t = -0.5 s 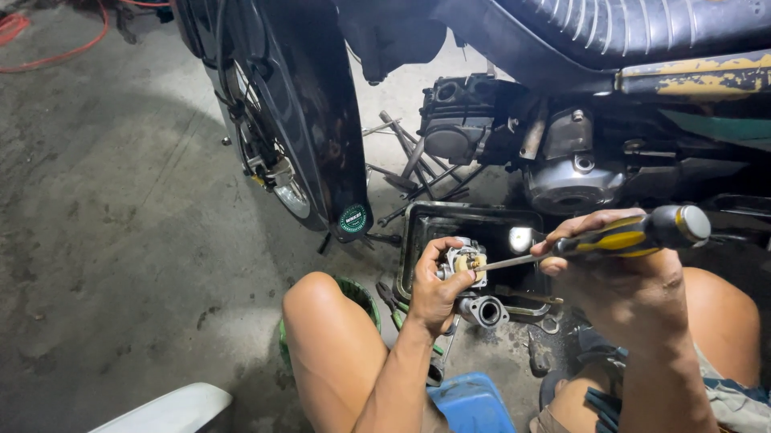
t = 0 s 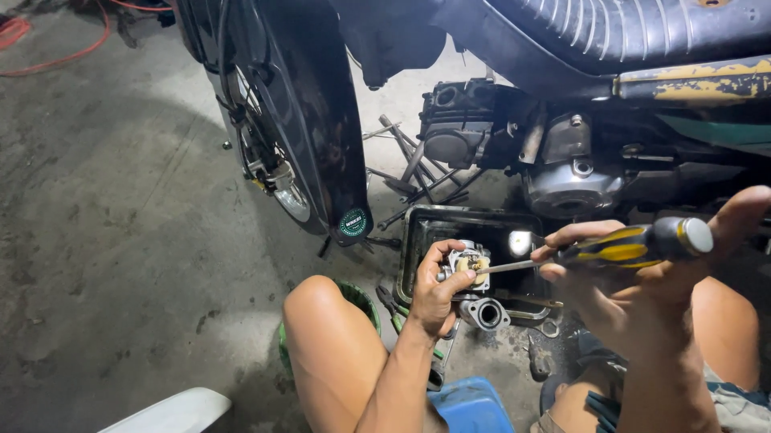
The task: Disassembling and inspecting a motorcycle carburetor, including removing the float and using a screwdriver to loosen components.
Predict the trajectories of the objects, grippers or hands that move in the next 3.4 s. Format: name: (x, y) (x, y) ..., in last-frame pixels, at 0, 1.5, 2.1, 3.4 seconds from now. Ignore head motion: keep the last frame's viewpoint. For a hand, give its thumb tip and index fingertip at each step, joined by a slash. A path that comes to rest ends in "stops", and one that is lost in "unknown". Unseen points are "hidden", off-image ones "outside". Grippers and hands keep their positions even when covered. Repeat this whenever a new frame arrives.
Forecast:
yellow and black screwdriver: (611, 248) (612, 236) (663, 239) (639, 239)
right hand: (549, 271)/(554, 236) (600, 243)/(703, 207) (621, 224)/(648, 229) (575, 231)/(621, 222)

